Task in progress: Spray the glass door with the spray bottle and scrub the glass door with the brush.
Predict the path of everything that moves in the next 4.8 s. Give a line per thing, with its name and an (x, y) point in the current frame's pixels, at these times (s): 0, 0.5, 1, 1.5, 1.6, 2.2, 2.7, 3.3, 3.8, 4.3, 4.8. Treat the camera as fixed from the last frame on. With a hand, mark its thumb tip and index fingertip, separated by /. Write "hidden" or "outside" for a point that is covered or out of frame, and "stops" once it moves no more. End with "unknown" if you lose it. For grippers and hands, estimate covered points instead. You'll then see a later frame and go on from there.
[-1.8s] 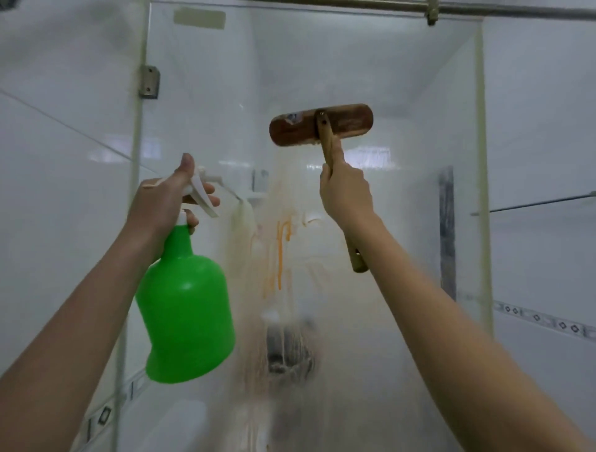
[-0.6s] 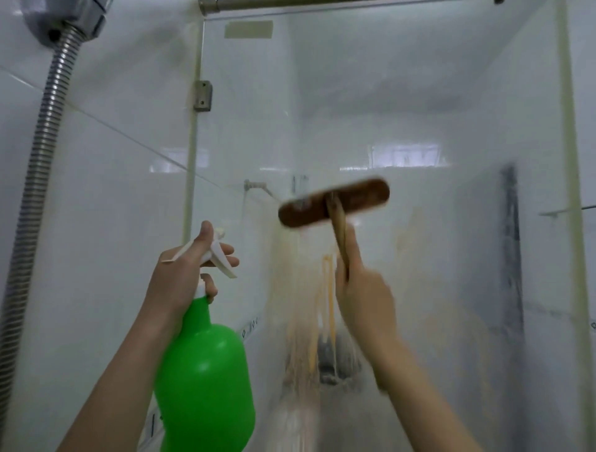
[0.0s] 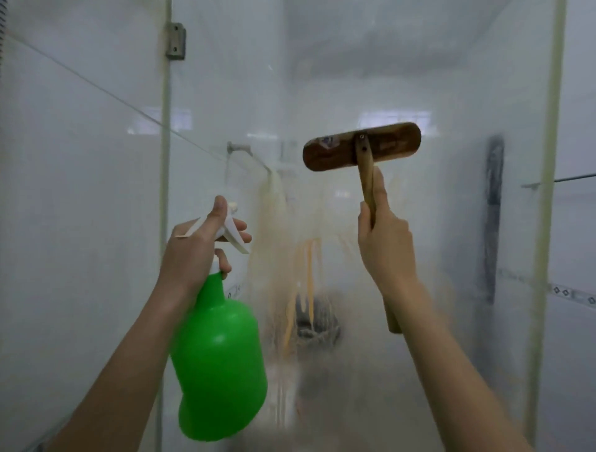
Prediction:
green spray bottle: (216, 340) (262, 354) (308, 349) (342, 355) (343, 359) (302, 400) (230, 442) (195, 393) (161, 403) (147, 417) (148, 414)
wooden scrub brush: (365, 163) (411, 228) (459, 262) (456, 207) (457, 171) (418, 268) (370, 353) (297, 268) (267, 244) (261, 287) (258, 293)
left hand: (220, 194)/(243, 223) (263, 208)/(285, 236) (308, 214)/(328, 238) (367, 230)/(368, 271) (376, 237)/(375, 276) (309, 261)/(330, 282) (240, 282)/(265, 306) (207, 258)/(227, 296) (161, 262)/(190, 279) (144, 270)/(178, 293) (138, 263)/(177, 287)
right hand: (361, 209)/(380, 172) (407, 273)/(426, 232) (450, 307)/(473, 265) (451, 251)/(471, 212) (452, 207)/(471, 169) (416, 317)/(434, 277) (364, 404)/(386, 360) (295, 314)/(314, 276) (271, 293)/(283, 252) (268, 333)/(275, 288) (268, 336)/(273, 291)

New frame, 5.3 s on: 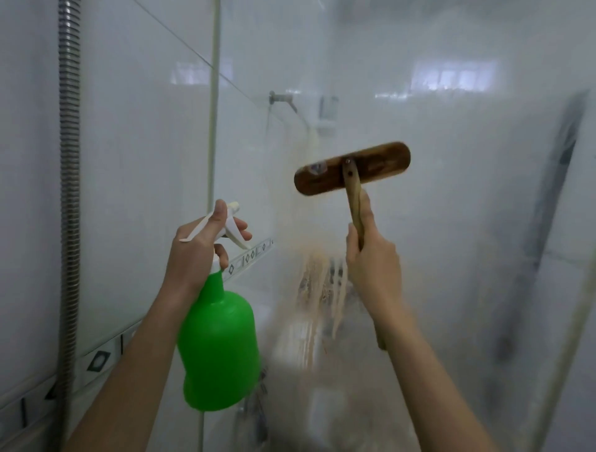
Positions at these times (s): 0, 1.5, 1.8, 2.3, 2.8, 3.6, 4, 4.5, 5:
green spray bottle: (216, 324) (278, 311) (285, 373) (248, 429) (215, 434) (225, 426) (207, 436) outside outside
wooden scrub brush: (352, 185) (417, 190) (400, 270) (364, 339) (330, 305) (330, 340) (322, 332) (307, 334) (296, 341)
left hand: (218, 196)/(244, 221) (285, 184)/(307, 201) (287, 248)/(310, 268) (248, 300)/(271, 322) (215, 304)/(239, 322) (248, 307)/(253, 346) (225, 310)/(244, 331) (197, 323)/(222, 342) (198, 338)/(220, 357)
right hand: (349, 227)/(367, 188) (411, 232)/(432, 191) (398, 320)/(416, 279) (365, 390)/(378, 346) (329, 351)/(344, 315) (343, 388)/(348, 347) (331, 380)/(338, 338) (318, 379)/(320, 339) (310, 382)/(310, 342)

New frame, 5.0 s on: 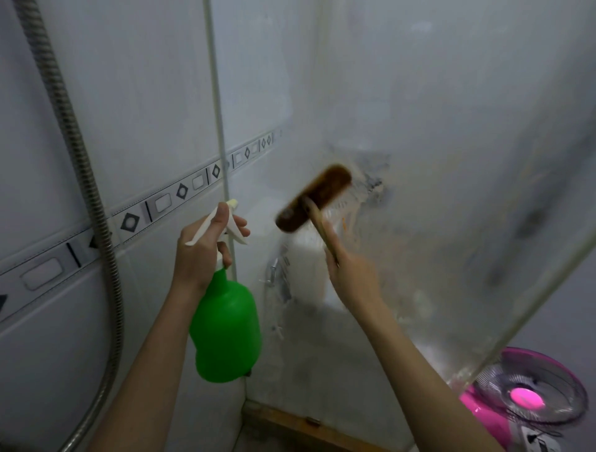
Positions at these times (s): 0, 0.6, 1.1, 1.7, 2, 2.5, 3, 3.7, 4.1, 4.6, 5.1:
green spray bottle: (224, 309) (281, 327) (301, 328) (308, 322) (306, 300) (320, 302) (356, 304) (387, 295) (383, 318) (353, 339) (306, 348)
wooden scrub brush: (316, 214) (394, 131) (408, 147) (407, 151) (413, 224) (439, 245) (510, 190) (590, 173) (593, 185) (460, 223) (397, 269)
left hand: (218, 204)/(241, 222) (295, 228)/(310, 250) (327, 242)/(329, 274) (327, 235)/(332, 265) (317, 214)/(331, 233) (338, 209)/(351, 227) (382, 213)/(392, 230) (412, 202)/(418, 218) (414, 232)/(415, 247) (369, 254)/(379, 276) (315, 261)/(327, 282)
right hand: (328, 249)/(329, 214) (393, 183)/(413, 144) (404, 197)/(427, 160) (401, 202)/(425, 166) (404, 268)/(425, 238) (425, 284)/(452, 254) (488, 229)/(485, 242) (559, 217)/(549, 232) (559, 228)/(544, 242) (449, 269)/(456, 272) (402, 306)/(410, 308)

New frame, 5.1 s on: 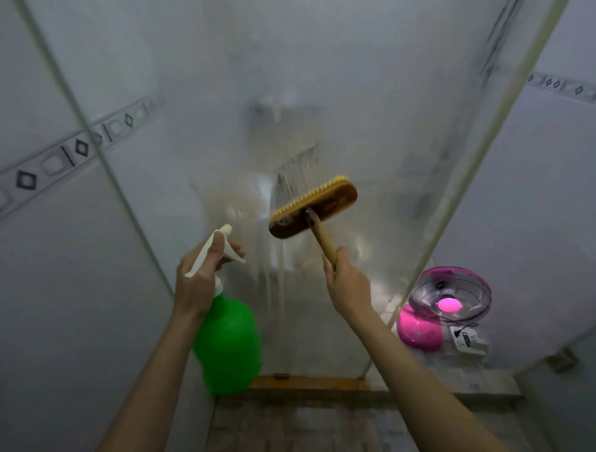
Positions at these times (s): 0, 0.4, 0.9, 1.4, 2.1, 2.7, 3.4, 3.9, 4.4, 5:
green spray bottle: (224, 325) (175, 349) (135, 365) (135, 362) (183, 350) (269, 340) (306, 331) (282, 349) (284, 354) (294, 355)
wooden scrub brush: (316, 223) (232, 210) (204, 225) (213, 231) (289, 201) (342, 185) (359, 193) (326, 252) (353, 270) (367, 308)
left hand: (217, 234)/(240, 252) (160, 257)/(189, 277) (102, 274)/(140, 282) (104, 269)/(141, 280) (179, 259)/(203, 276) (263, 249)/(281, 274) (298, 250)/(309, 268) (278, 288)/(291, 294) (283, 305)/(295, 307) (300, 307)/(311, 312)
right hand: (324, 258)/(333, 258) (252, 244)/(264, 240) (230, 253)/(240, 249) (237, 261)/(247, 262) (291, 239)/(299, 247) (346, 226)/(353, 226) (363, 233)/(373, 206) (327, 270)/(335, 251) (350, 282)/(362, 269) (362, 321)/(375, 310)

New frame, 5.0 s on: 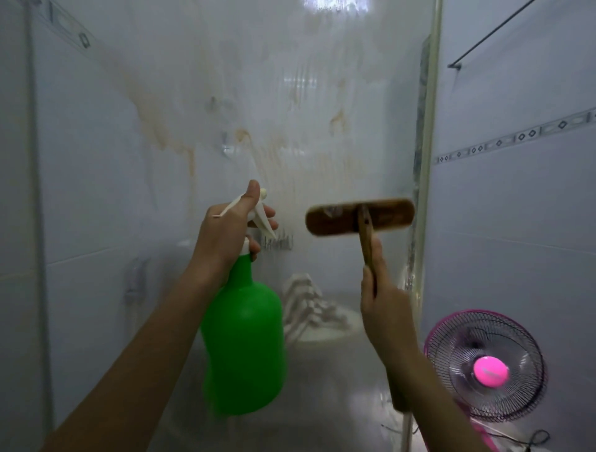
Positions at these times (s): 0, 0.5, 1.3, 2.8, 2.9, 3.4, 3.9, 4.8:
green spray bottle: (242, 320) (257, 349) (271, 388) (54, 366) (41, 365) outside outside (76, 447)
wooden scrub brush: (366, 233) (391, 299) (402, 276) (174, 165) (166, 158) (140, 156) (151, 213) (237, 331)
left hand: (254, 178)/(275, 212) (272, 207)/(291, 237) (276, 250)/(298, 277) (60, 203)/(102, 232) (44, 197)/(89, 231) outside/(37, 233) outside/(32, 229) (91, 281)/(125, 308)
right hand: (363, 268)/(379, 231) (389, 336)/(400, 298) (401, 311)/(411, 277) (188, 202)/(185, 160) (183, 196)/(180, 154) (165, 193)/(154, 147) (176, 253)/(164, 207) (246, 379)/(244, 335)

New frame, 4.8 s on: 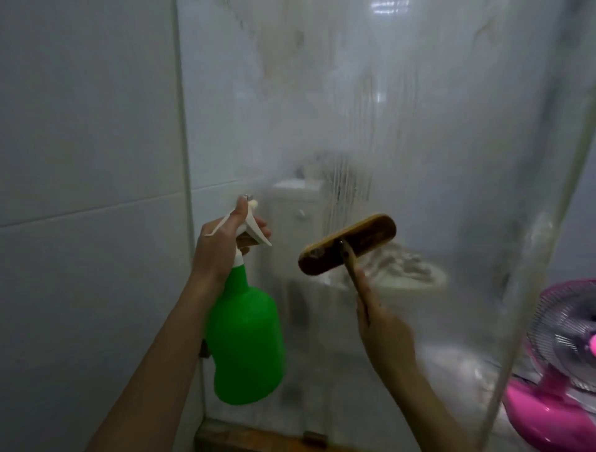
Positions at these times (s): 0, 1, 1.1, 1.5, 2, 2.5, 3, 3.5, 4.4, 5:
green spray bottle: (242, 320) (189, 427) (185, 433) outside outside outside outside outside outside outside
wooden scrub brush: (350, 258) (270, 307) (262, 306) (247, 321) (226, 332) (247, 297) (329, 332) (419, 384) (447, 416) outside
left hand: (243, 199)/(265, 225) (193, 310)/(213, 328) (193, 315)/(212, 336) (184, 350)/(207, 364) (175, 370)/(199, 380) (182, 365)/(207, 376) (219, 362)/(240, 376) (290, 363)/(308, 382) (324, 399)/(332, 419) outside
right hand: (356, 301)/(359, 262) (294, 352)/(280, 310) (293, 354)/(279, 310) (279, 362)/(262, 324) (258, 361)/(238, 331) (271, 333)/(260, 302) (336, 373)/(339, 342) (416, 427)/(428, 397) outside/(455, 434) outside

